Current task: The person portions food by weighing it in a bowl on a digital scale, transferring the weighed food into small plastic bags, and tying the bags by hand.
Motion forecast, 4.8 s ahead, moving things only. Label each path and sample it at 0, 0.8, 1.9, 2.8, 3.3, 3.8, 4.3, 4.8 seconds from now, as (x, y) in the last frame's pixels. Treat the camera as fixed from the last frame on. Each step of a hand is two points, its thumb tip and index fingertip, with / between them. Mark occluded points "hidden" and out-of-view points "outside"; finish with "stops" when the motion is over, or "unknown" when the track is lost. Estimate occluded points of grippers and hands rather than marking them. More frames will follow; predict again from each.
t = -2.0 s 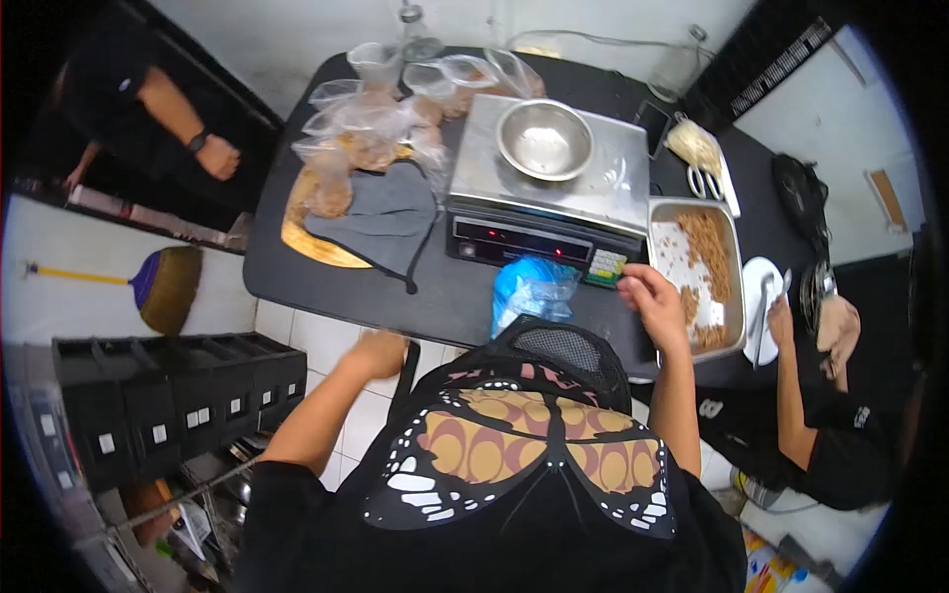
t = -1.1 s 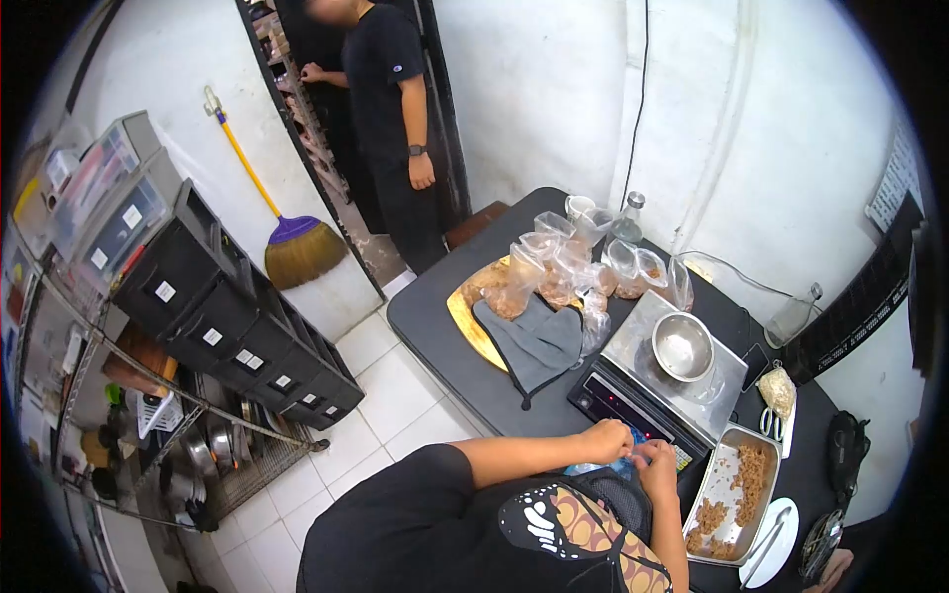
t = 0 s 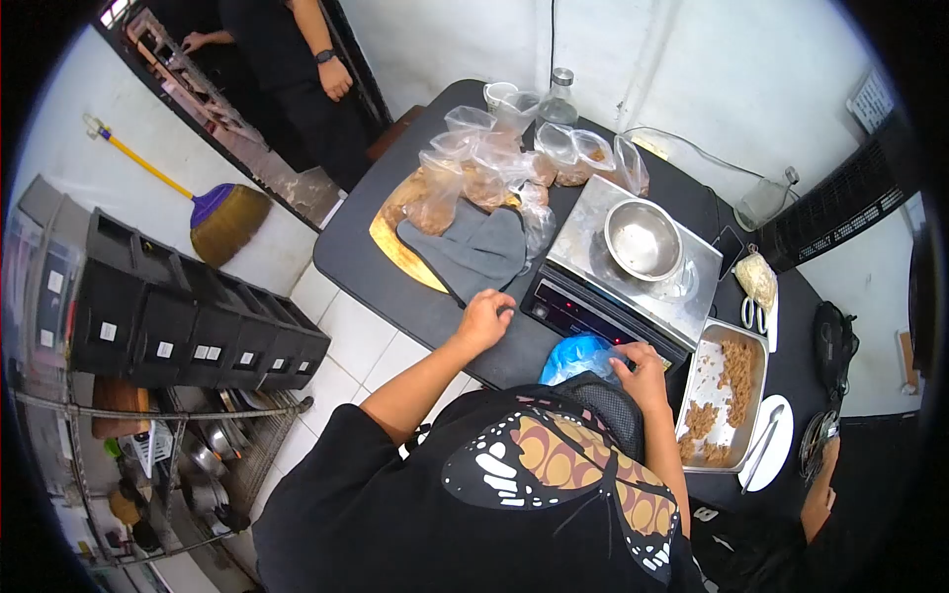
crumpled clear plastic hand bag: (535, 222) (534, 203) (596, 272) (638, 303) (635, 298) (625, 322) (659, 313) (753, 430)
left hand: (510, 314)/(510, 305) (531, 199)/(531, 197) (618, 220)/(624, 219) (626, 301)/(623, 242) (608, 310)/(620, 306) (604, 305)/(625, 284) (652, 379)/(701, 359) (611, 424)/(636, 424)
right hand: (614, 364)/(619, 351) (623, 362)/(625, 353) (619, 364)/(676, 300) (658, 308)/(651, 320) (667, 323)/(667, 337) (656, 332)/(667, 320) (673, 327)/(645, 297) (766, 394)/(775, 374)

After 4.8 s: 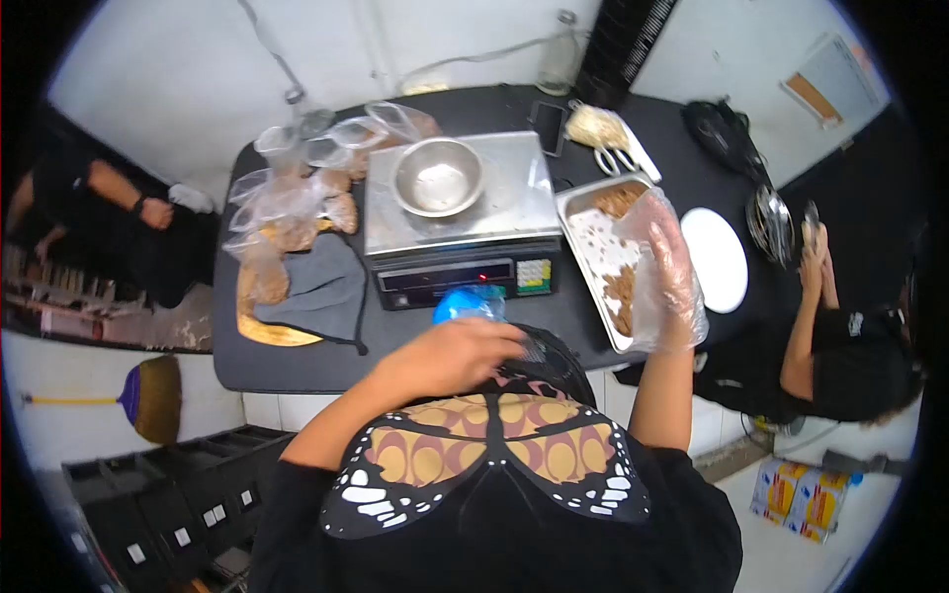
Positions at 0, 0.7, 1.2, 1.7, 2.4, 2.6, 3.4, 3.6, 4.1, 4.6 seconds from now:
blue pack of plastic bags: (469, 307) (479, 310) (457, 321) (422, 334) (394, 342) stops
crumpled clear plastic hand bag: (663, 270) (628, 298) (630, 310) (645, 302) (655, 260) (599, 204) (523, 150) (644, 179) (668, 244) (648, 244)
portion of shredded brown food: (621, 294) (628, 302) (635, 314) (629, 300) (640, 244) (576, 178) (433, 184) stops
left hand: (489, 368)/(516, 352) (485, 331)/(487, 322) (462, 344)/(459, 341) (413, 350)/(410, 347) (368, 342)/(359, 334) (372, 343)/(365, 334) (369, 343)/(363, 336) (369, 344)/(364, 337) (374, 348)/(369, 341) (380, 353)/(371, 347)
right hand: (649, 228)/(649, 201) (615, 280)/(615, 281) (614, 300)/(613, 295) (631, 288)/(628, 285) (630, 231)/(631, 212) (568, 179)/(564, 156) (495, 119)/(486, 128) (627, 145)/(619, 153) (661, 223)/(659, 218) (641, 224)/(641, 223)

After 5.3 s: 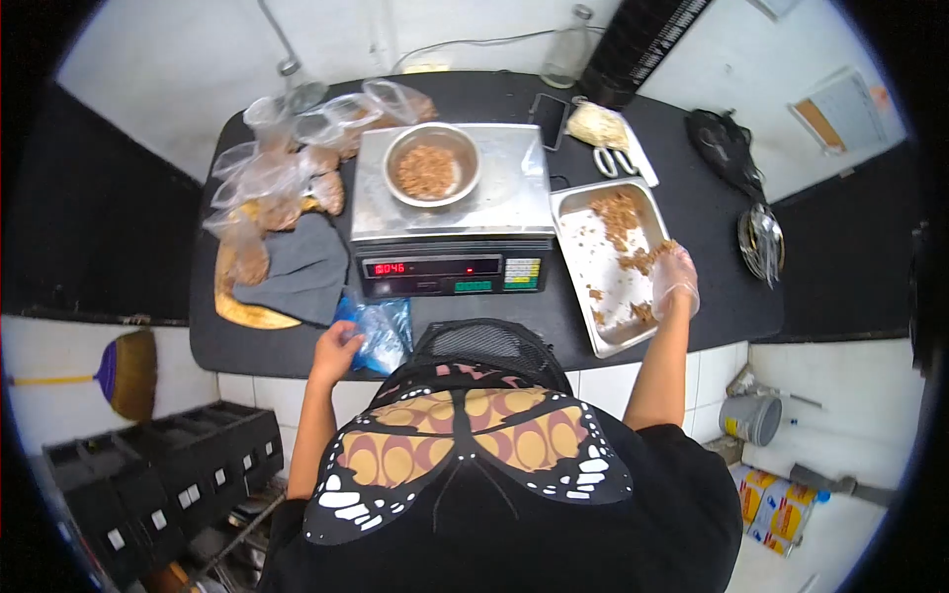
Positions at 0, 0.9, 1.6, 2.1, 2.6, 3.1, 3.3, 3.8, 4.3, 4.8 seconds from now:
crumpled clear plastic hand bag: (673, 282) (486, 161) (478, 150) (475, 145) (487, 146) (593, 261) (667, 285) (665, 289) (635, 275) (642, 289)
left hand: (363, 338)/(355, 330) (364, 335)/(358, 329) (361, 336)/(355, 331) (361, 337)/(355, 331) (390, 305)/(371, 281) (547, 338)/(542, 333) (506, 350)/(504, 343) (354, 318)/(355, 322) (353, 326)/(353, 329) (347, 322)/(347, 324)
right hand: (664, 252)/(664, 247) (452, 144)/(454, 141) (438, 132)/(445, 134) (431, 139)/(433, 138) (455, 130)/(477, 80) (598, 200)/(641, 188) (680, 240)/(710, 237) (652, 266)/(662, 256) (627, 270)/(631, 261) (642, 265)/(639, 262)

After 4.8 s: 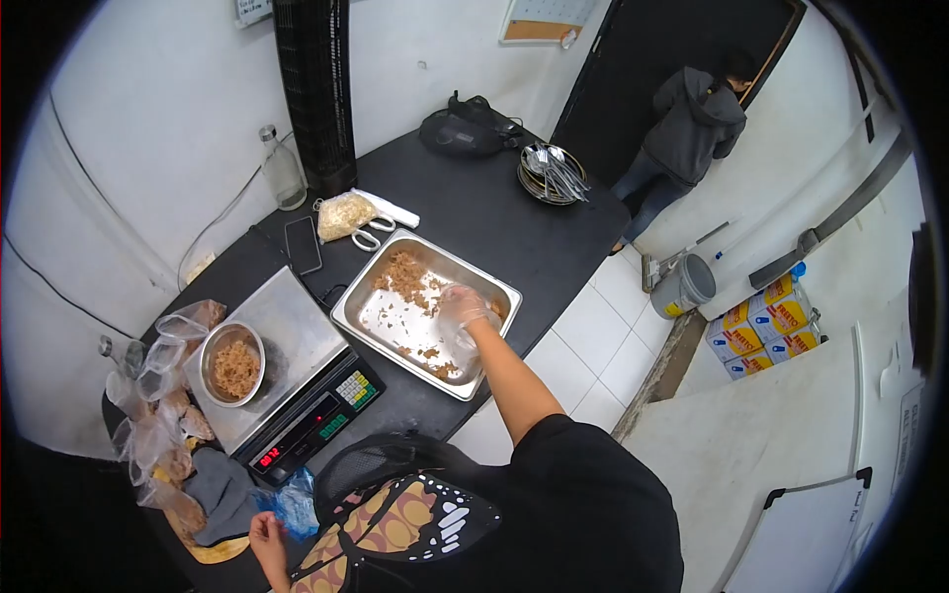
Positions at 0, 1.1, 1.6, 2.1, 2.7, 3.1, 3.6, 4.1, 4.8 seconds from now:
blue pack of plastic bags: (292, 504) (292, 504) (287, 512) (288, 513) (286, 512) (290, 506) (293, 506) (281, 513) (277, 517)
crumpled clear plastic hand bag: (463, 316) (233, 327) (243, 328) (239, 331) (233, 332) (398, 271) (469, 301) (253, 334) (246, 346)
right hand: (446, 299)/(443, 297) (206, 329)/(200, 319) (216, 334)/(211, 331) (209, 339)/(208, 335) (210, 338)/(206, 340) (360, 259)/(357, 245) (439, 290)/(462, 252) (235, 345)/(211, 320) (223, 347)/(225, 342)

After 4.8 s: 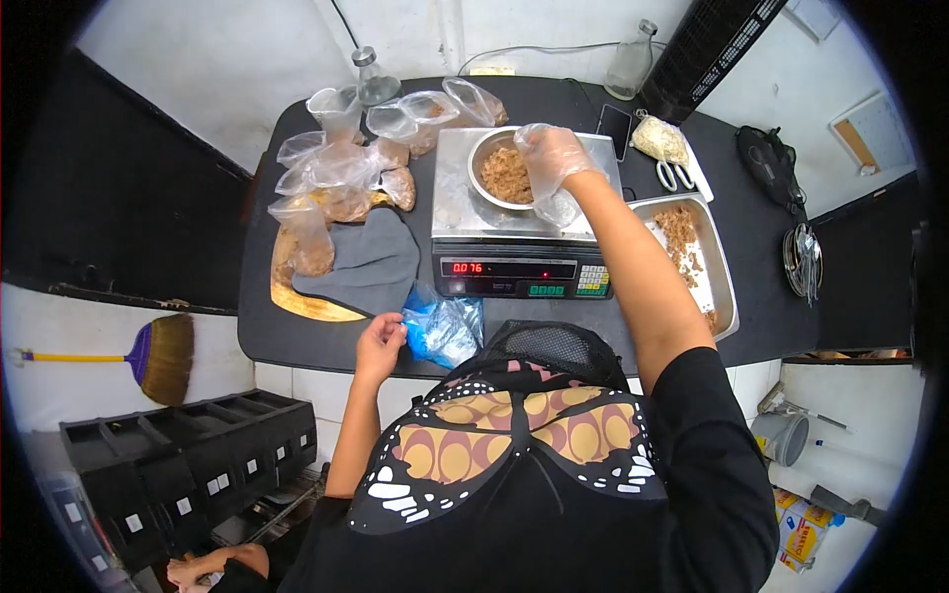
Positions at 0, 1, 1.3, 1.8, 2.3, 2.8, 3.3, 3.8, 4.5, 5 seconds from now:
crumpled clear plastic hand bag: (552, 168) (709, 305) (716, 305) (729, 291) (664, 268) (532, 304) (539, 296) (553, 297) stops
small clear plastic bag: hidden hidden hidden hidden (426, 319) (478, 285) (488, 270) (494, 273) (478, 271) (493, 277)
left hand: (404, 329)/(401, 321) (411, 325)/(408, 316) (407, 323)/(407, 316) (410, 319)/(413, 309) (414, 288)/(408, 294) (478, 267)/(469, 276) (472, 246)/(462, 258) (477, 240)/(468, 243) (472, 272)/(481, 274) (462, 270)/(477, 284)
right hand: (529, 149)/(529, 147) (692, 291)/(713, 268) (709, 279)/(724, 265) (733, 262)/(729, 257) (649, 240)/(639, 230) (483, 301)/(485, 293) (496, 285)/(491, 287) (510, 280)/(504, 276) (508, 277)/(497, 265) (508, 279)/(515, 280)

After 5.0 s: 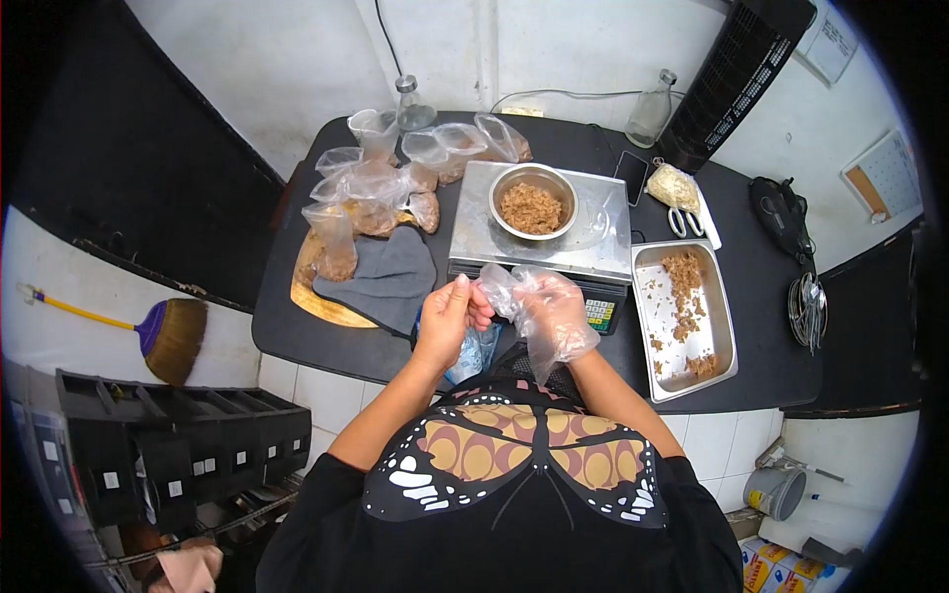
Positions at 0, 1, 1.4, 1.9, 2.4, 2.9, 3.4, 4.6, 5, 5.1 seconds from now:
crumpled clear plastic hand bag: (555, 322) (551, 314) (540, 321) (533, 206) (542, 200) (569, 196) (564, 192) (530, 236) (569, 227) (586, 204)
small clear plastic bag: (500, 292) (487, 305) (467, 294) (429, 284) (441, 255) (483, 240) (482, 235) (501, 267) (498, 277) (496, 282)
portion of shredded brown food: (531, 209) (531, 209) (531, 209) (510, 210) (515, 209) (528, 185) (542, 184) (500, 244) (496, 312) (490, 315)
left hand: (472, 282)/(484, 297) (466, 297)/(463, 284) (438, 295)/(451, 269) (406, 298)/(412, 261) (453, 267)/(465, 230) (499, 238)/(493, 199) (502, 217)/(510, 187) (500, 261)/(494, 202) (488, 297)/(492, 240) (487, 305)/(490, 250)
right hand: (513, 296)/(520, 298) (525, 289)/(527, 284) (515, 294)/(517, 281) (524, 207)/(520, 202) (529, 203)/(527, 193) (528, 170)/(527, 156) (538, 178)/(542, 163) (508, 242)/(506, 231) (549, 221)/(548, 215) (572, 202)/(569, 198)

